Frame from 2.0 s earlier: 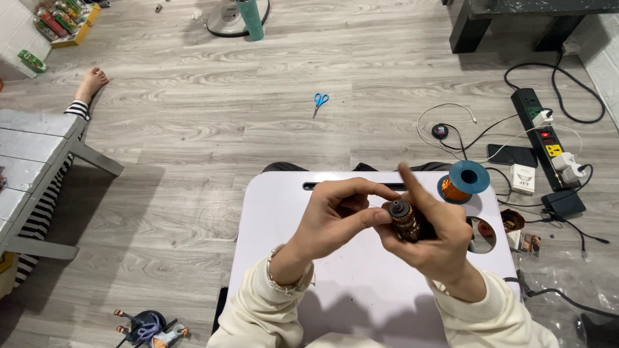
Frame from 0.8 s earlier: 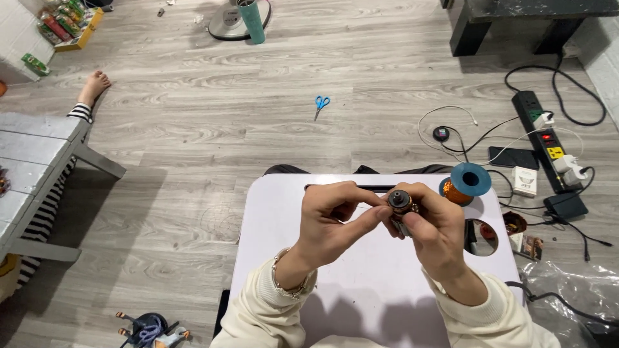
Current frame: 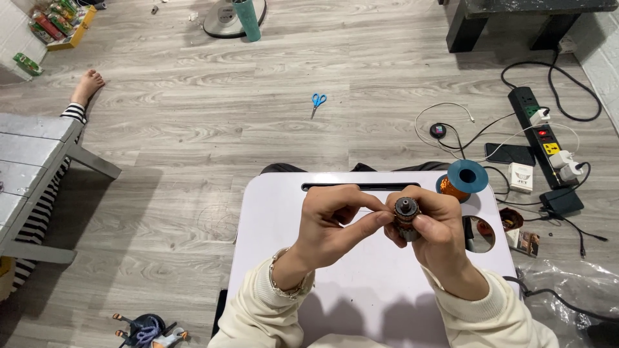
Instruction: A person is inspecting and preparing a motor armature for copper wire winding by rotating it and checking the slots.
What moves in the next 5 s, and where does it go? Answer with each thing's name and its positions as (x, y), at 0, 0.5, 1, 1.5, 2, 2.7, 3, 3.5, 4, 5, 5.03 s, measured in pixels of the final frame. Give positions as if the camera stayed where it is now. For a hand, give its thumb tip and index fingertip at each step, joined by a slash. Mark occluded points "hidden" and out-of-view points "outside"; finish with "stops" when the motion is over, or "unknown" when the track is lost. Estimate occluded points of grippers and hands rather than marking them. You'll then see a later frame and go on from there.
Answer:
motor armature with copper windings: (406, 216) (408, 216) (404, 216) (400, 209) (404, 215) (403, 213) (396, 208) (400, 208) (405, 218) stops
right hand: (414, 224)/(392, 220) (412, 225)/(388, 223) (410, 222)/(399, 194) (414, 210)/(391, 192) (413, 220)/(393, 202) (397, 233)/(399, 200) (388, 223)/(395, 196) (412, 210)/(393, 193) (409, 228)/(393, 209) (415, 223)/(399, 201) (413, 224)/(399, 201)

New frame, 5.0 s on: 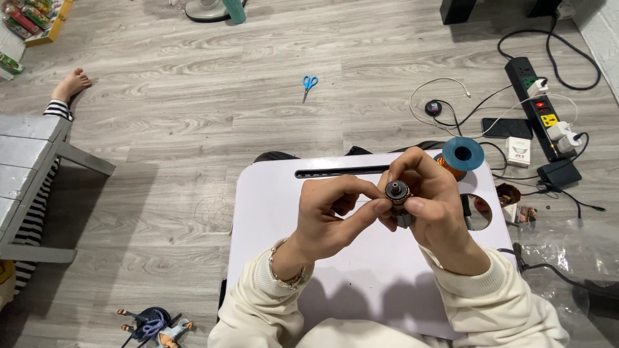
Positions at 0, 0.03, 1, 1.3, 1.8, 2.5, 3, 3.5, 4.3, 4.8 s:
motor armature with copper windings: (399, 200) (399, 201) (391, 187) (395, 199) (401, 203) (384, 190) (395, 198) stops
left hand: (388, 202)/(386, 201) (388, 202)/(387, 201) (383, 194)/(379, 194) (385, 199)/(382, 199) (385, 203)/(381, 204) (377, 198)/(372, 196) (382, 201)/(378, 202) (378, 203)/(374, 204) (376, 196)/(372, 197) (372, 197)/(368, 198)
right hand: (409, 203)/(393, 182) (407, 204)/(393, 182) (390, 201)/(381, 170) (405, 204)/(383, 180) (404, 214)/(388, 193) (384, 202)/(367, 172) (403, 203)/(383, 185) (391, 209)/(385, 196) (382, 206)/(387, 182) (378, 214)/(389, 189)

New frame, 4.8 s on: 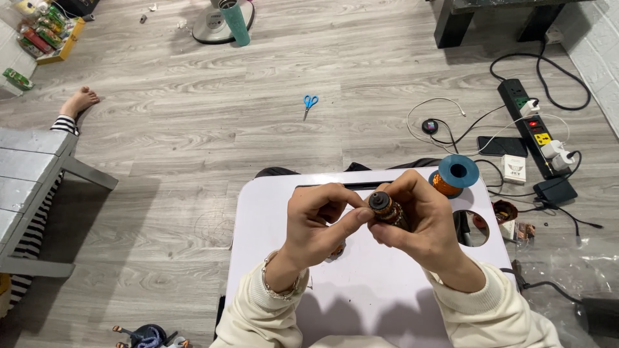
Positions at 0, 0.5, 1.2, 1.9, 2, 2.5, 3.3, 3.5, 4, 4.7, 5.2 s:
motor armature with copper windings: (387, 210) (389, 210) (393, 213) (385, 218) (383, 220) (379, 211) (388, 217) (392, 215) (388, 214) (392, 217) (394, 223)
left hand: (369, 210)/(365, 211) (376, 213)/(372, 213) (380, 219)/(376, 217) (372, 219)/(378, 199) (374, 225)/(381, 202) (375, 217)/(376, 191) (381, 220)/(382, 198) (379, 216)/(376, 210) (374, 213)/(371, 210) (381, 216)/(378, 210) (384, 223)/(388, 202)
right hand: (375, 227)/(385, 203) (398, 213)/(389, 203) (389, 226)/(389, 214) (374, 238)/(388, 222) (379, 243)/(381, 228) (383, 221)/(365, 218) (393, 225)/(378, 225) (396, 222)/(376, 218) (394, 217)/(383, 204) (393, 223)/(382, 211) (389, 233)/(385, 223)

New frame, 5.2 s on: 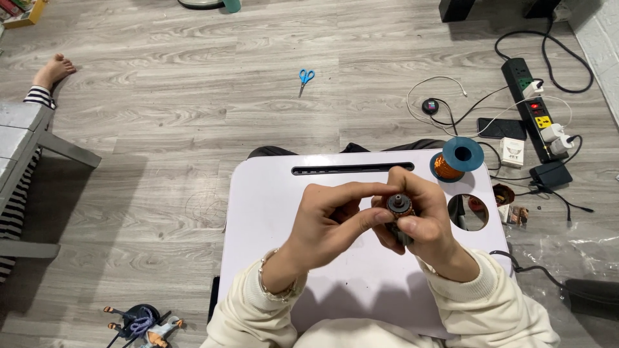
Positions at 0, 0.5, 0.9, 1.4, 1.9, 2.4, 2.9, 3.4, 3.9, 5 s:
motor armature with copper windings: (400, 213) (385, 209) (385, 191) (392, 194) (396, 198) (393, 207) (397, 211) (395, 216) (381, 195) (392, 200)
left hand: (391, 214)/(395, 190) (377, 217)/(382, 192) (375, 200)/(367, 194) (374, 198)/(372, 195) (377, 205)/(374, 203) (381, 211)/(377, 209) (385, 215)/(381, 213) (384, 216)/(392, 195) (374, 201)/(370, 178) (381, 197)/(380, 198)
right hand: (396, 223)/(389, 212) (391, 220)/(370, 191) (390, 201)/(369, 190) (400, 200)/(376, 192) (399, 206)/(378, 196) (404, 215)/(378, 219) (402, 220)/(384, 223) (410, 221)/(379, 229) (384, 208)/(366, 199) (398, 206)/(372, 211)

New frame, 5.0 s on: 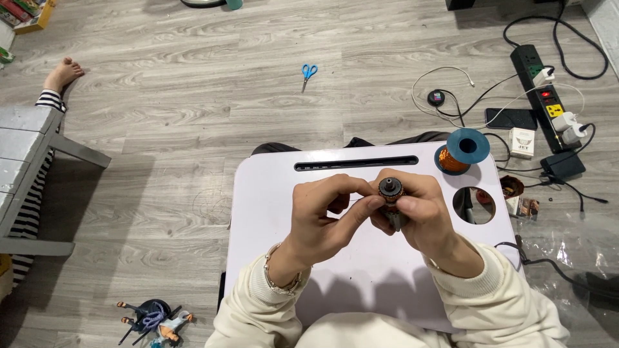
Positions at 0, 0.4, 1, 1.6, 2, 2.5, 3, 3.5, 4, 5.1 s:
motor armature with copper windings: (391, 197) (396, 199) (385, 191) (396, 201) (398, 204) (396, 204) (385, 190) (396, 203) (398, 213) (392, 203)
left hand: (378, 195)/(378, 196) (384, 201)/(380, 203) (376, 194)/(372, 196) (380, 200)/(378, 202) (381, 205)/(377, 205) (375, 204)/(371, 204) (376, 195)/(375, 196) (372, 197)/(372, 200) (381, 211)/(380, 192) (379, 208)/(374, 204)
right hand: (397, 203)/(372, 208) (391, 216)/(377, 218) (395, 196)/(374, 189) (398, 210)/(380, 205) (404, 216)/(384, 211) (390, 225)/(388, 193) (387, 202)/(374, 185) (404, 214)/(382, 198) (415, 221)/(385, 217) (400, 209)/(377, 211)

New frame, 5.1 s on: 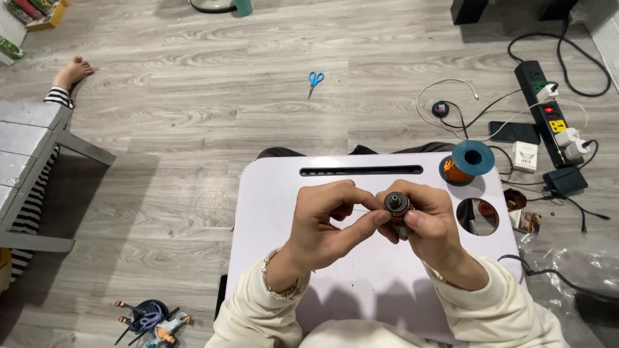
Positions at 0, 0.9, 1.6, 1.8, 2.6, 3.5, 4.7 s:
motor armature with copper windings: (398, 210) (401, 211) (401, 215) (403, 218) (389, 201) (396, 207) (408, 221)
right hand: (405, 216)/(382, 218) (408, 218)/(386, 228) (405, 226)/(394, 234) (409, 231)/(390, 236) (388, 217)/(389, 196) (402, 216)/(391, 201) (414, 230)/(397, 220)

